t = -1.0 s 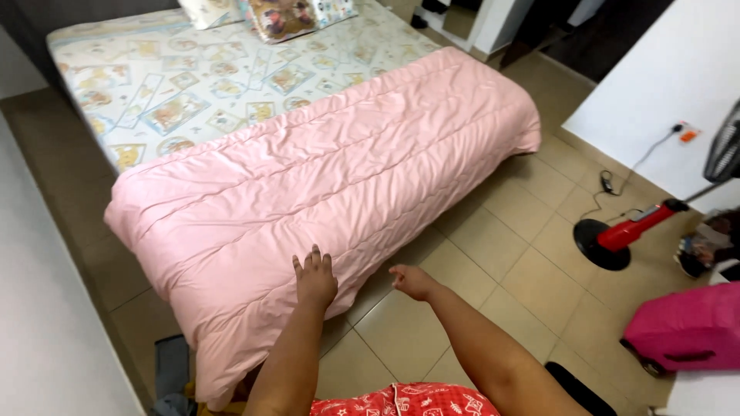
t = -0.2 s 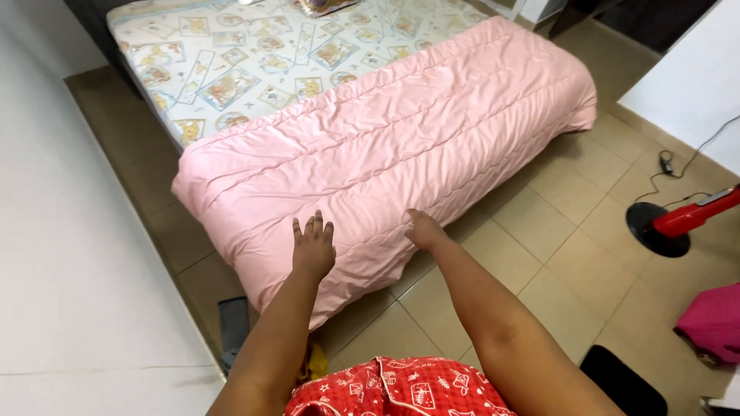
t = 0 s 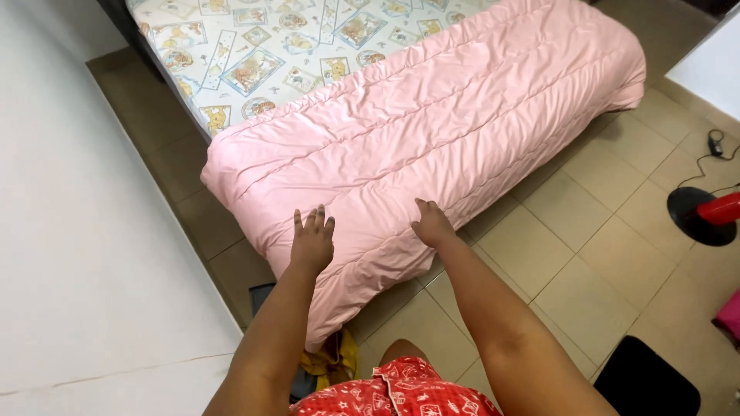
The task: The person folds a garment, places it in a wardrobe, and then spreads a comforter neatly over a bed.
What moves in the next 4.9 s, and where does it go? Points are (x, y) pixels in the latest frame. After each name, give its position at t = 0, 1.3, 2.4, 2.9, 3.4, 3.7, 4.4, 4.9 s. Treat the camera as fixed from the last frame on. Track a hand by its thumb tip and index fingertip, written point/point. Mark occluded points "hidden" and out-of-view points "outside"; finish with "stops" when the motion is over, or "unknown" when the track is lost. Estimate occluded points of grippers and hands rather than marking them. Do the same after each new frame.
pink quilted comforter: (416, 133) (416, 133) (408, 152) (370, 112) (373, 119) stops
left hand: (329, 239)/(331, 217) (274, 122)/(275, 107) (281, 124)/(281, 124) (231, 96)/(232, 93) (195, 115)/(193, 110) (210, 113)/(206, 99) (279, 144)/(278, 127) (311, 191)/(314, 170)
right hand: (413, 224)/(418, 197) (306, 136)/(313, 120) (328, 109)/(333, 107) (281, 67)/(280, 66) (226, 106)/(224, 97) (255, 143)/(258, 136) (317, 192)/(326, 190) (347, 237)/(353, 233)

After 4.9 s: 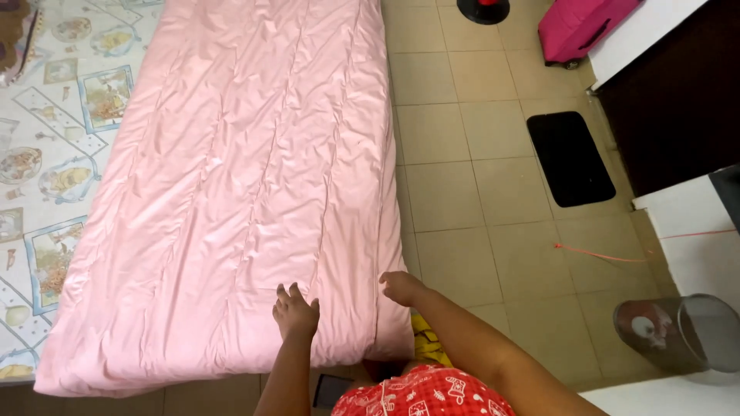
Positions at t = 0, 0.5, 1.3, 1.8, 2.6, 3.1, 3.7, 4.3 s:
pink quilted comforter: (249, 173) (249, 173) (249, 173) (249, 173) (249, 173) (322, 192) (277, 140) (277, 140)
left hand: (316, 298)/(292, 280) (316, 300)/(291, 284) (423, 194)/(400, 181) (403, 164)/(381, 156) (372, 269)/(351, 270) (351, 303)/(335, 307) (442, 285)/(441, 287) (408, 212)/(402, 207)
right hand: (384, 289)/(380, 280) (384, 277)/(379, 269) (482, 150)/(469, 131) (448, 126)/(431, 116) (379, 223)/(365, 235) (355, 231)/(347, 236) (435, 203)/(432, 209) (429, 135)/(420, 132)

